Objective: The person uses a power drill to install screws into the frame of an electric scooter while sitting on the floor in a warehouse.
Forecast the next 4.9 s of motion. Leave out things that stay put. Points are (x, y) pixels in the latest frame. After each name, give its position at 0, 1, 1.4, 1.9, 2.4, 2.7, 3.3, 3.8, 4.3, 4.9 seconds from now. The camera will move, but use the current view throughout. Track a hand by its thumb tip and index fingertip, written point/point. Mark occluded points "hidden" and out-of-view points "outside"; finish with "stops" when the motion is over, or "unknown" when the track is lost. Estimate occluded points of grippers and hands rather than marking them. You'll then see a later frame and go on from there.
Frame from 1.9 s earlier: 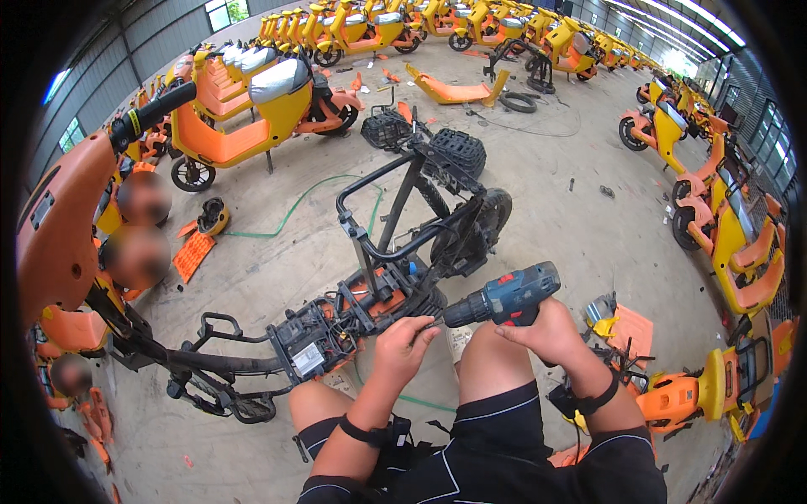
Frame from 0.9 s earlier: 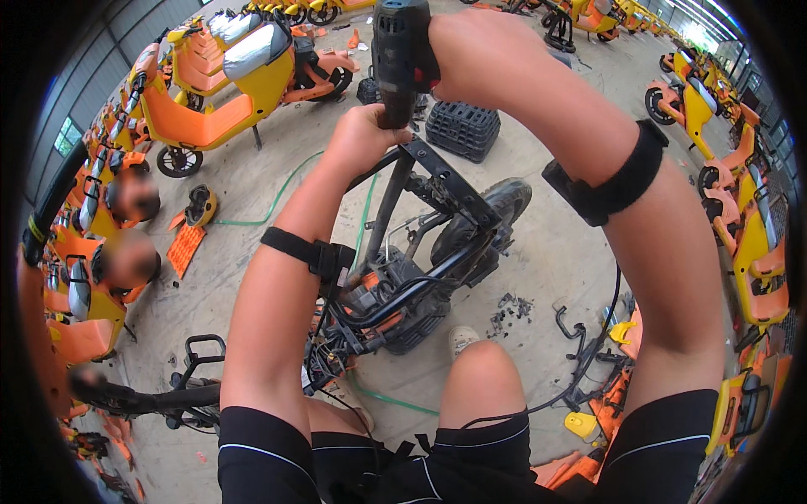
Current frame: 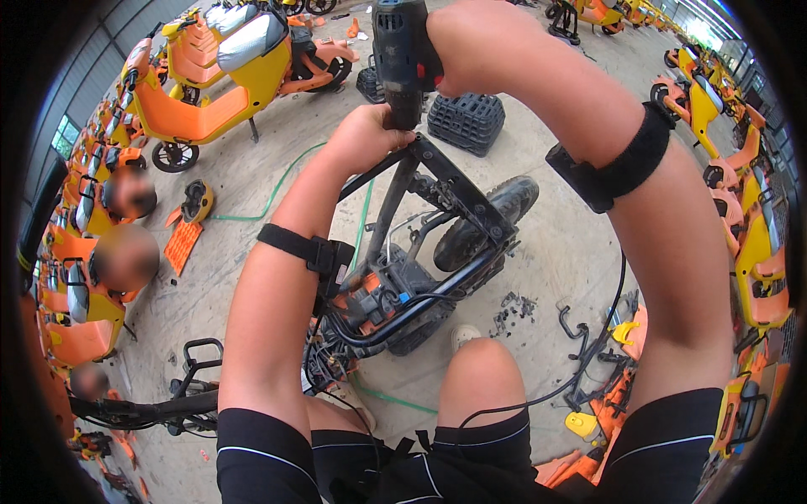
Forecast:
blue and black cordless power drill: (403, 50) (409, 59) (411, 60) (408, 60) (410, 60) stops
left hand: (409, 138)/(408, 128) outside/(407, 1) outside outside/(410, 1) outside outside/(409, 1) stops
right hand: (459, 76)/(455, 57) (450, 59)/(443, 38) (455, 71)/(454, 51) (451, 63)/(443, 44) (452, 64)/(448, 44) (447, 65)/(439, 45) (450, 68)/(443, 43) stops

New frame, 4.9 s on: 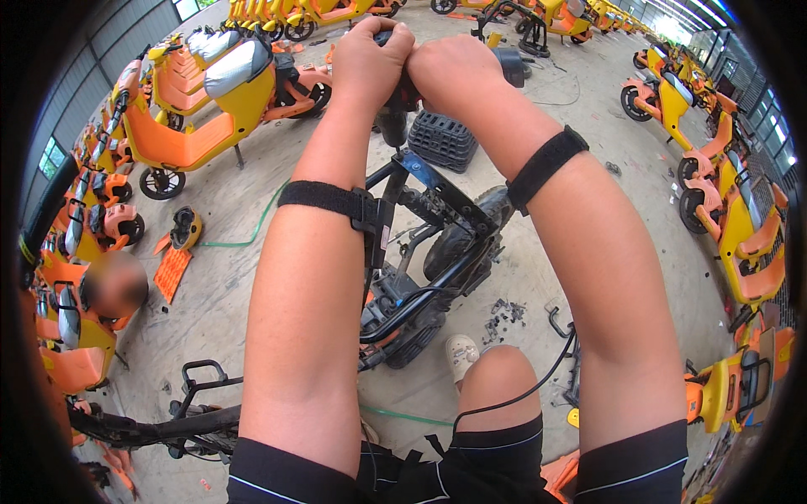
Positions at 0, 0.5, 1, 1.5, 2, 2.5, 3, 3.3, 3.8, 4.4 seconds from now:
blue and black cordless power drill: (400, 88) (415, 85) (411, 84) (499, 116) (486, 322) (431, 351) (619, 327) (549, 388) (504, 376) (440, 356)
left hand: (411, 26)/(398, 31) (417, 29)/(396, 31) (388, 33)/(324, 15) (262, 357)/(261, 344) (301, 381)/(295, 372) (345, 401)/(336, 385) (352, 404)/(348, 387) (344, 409)/(341, 392) (371, 409)/(367, 393) (446, 369)/(437, 346)
right hand: (432, 85)/(428, 72) (436, 88)/(433, 70) (445, 107)/(438, 72) (435, 153)/(460, 106) (482, 332)/(459, 292) (430, 384)/(401, 346) (627, 341)/(599, 303) (539, 388)/(534, 390) (503, 387)/(507, 379) (464, 351)/(451, 341)

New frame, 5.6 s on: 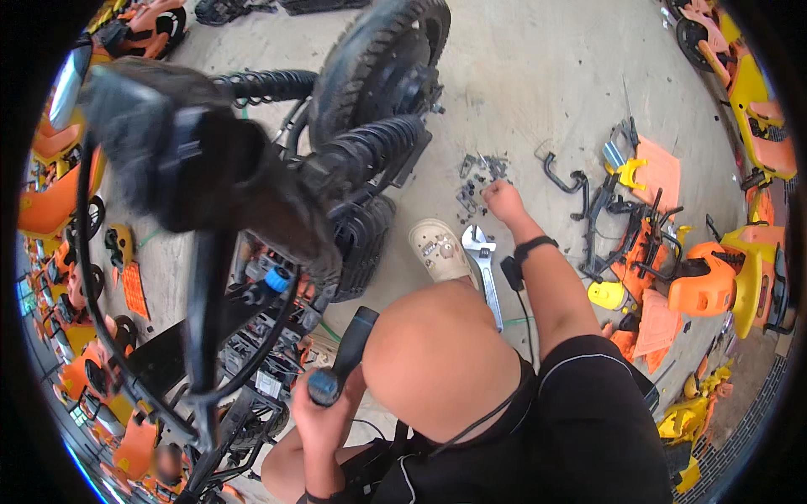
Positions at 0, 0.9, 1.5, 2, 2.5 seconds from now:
blue and black cordless power drill: (335, 369) outside (216, 448) (187, 380) (183, 403)
left hand: (350, 389)/(324, 374) outside/(251, 499) (201, 472)/(195, 442) (169, 395)/(174, 371) (170, 422)/(171, 400)
right hand: (483, 192)/(485, 190) (311, 483)/(277, 483) (466, 423)/(470, 423) (451, 399)/(452, 402) (376, 381)/(382, 363)

